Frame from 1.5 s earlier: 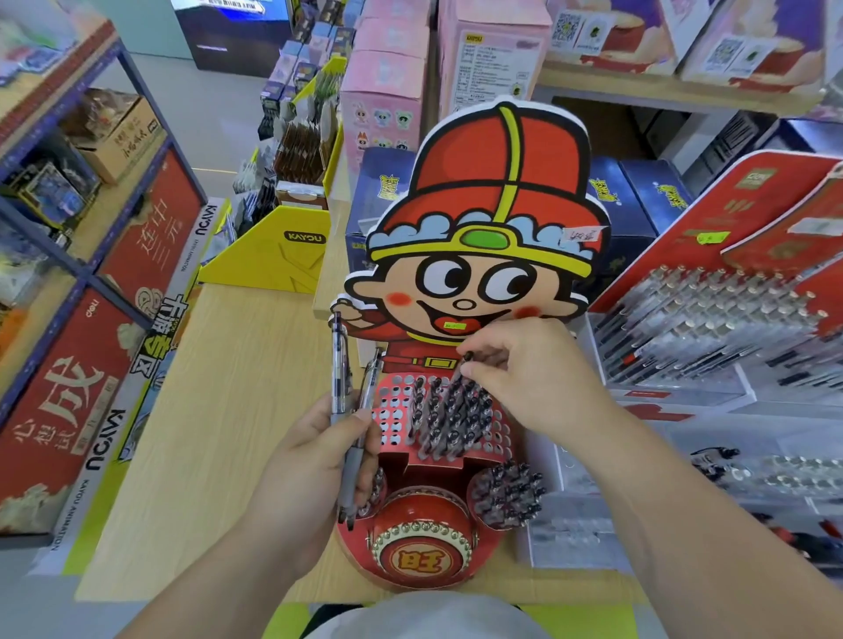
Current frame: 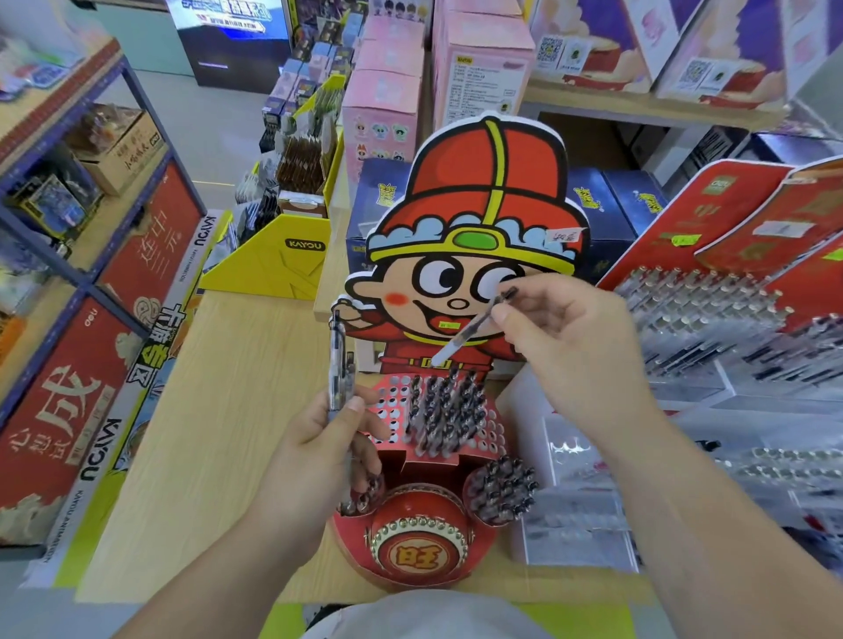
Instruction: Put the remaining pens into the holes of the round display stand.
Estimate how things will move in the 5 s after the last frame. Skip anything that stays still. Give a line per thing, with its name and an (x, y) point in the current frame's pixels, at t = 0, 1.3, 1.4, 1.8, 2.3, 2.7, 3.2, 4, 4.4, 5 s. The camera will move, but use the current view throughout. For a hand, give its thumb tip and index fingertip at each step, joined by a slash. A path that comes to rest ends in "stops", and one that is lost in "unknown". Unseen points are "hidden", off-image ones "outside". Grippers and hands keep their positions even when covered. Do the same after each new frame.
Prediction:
black-capped clear gel pen: (472, 328) (435, 388) (435, 390) hidden hidden hidden hidden hidden hidden hidden
black-capped clear gel pen: (349, 428) (354, 435) (354, 436) (390, 437) (445, 405) (457, 331) (431, 366) (420, 394) hidden hidden
black-capped clear gel pen: (336, 385) (344, 391) (344, 392) (388, 384) (410, 400) (332, 392) (332, 383) (346, 391) (391, 399) (413, 428)
left hand: (359, 399)/(380, 401) (362, 403)/(386, 406) (362, 408)/(385, 409) (408, 415)/(432, 426) (420, 426)/(434, 442) (346, 410)/(360, 434) (328, 385)/(337, 436) (342, 395)/(370, 390) (385, 389)/(414, 419) (426, 429)/(432, 413)
right hand: (497, 313)/(495, 294) (442, 369)/(434, 365) (441, 367)/(430, 363) (420, 359)/(415, 360) (458, 376)/(457, 366) (482, 324)/(479, 300) (434, 353)/(429, 335) (422, 365)/(416, 356) (426, 369)/(406, 350) (420, 408)/(416, 393)

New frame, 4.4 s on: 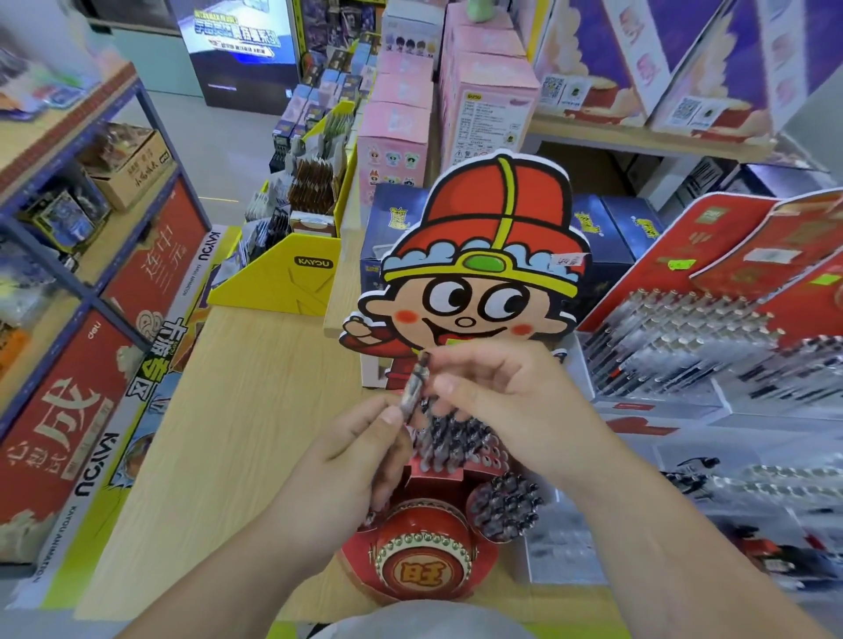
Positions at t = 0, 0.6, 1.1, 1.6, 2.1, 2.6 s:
black-capped clear gel pen: (403, 412) (424, 442) (386, 385) (406, 389) (418, 403) (418, 404)
left hand: (397, 403)/(424, 433) (437, 442)/(443, 427) (385, 383)/(389, 371) (404, 389)/(406, 383) (409, 402)/(413, 394) (396, 403)/(429, 386)
right hand: (437, 384)/(419, 365) (431, 422)/(428, 407) (496, 404)/(489, 377) (487, 406)/(480, 379) (491, 404)/(483, 375) (487, 408)/(484, 382)

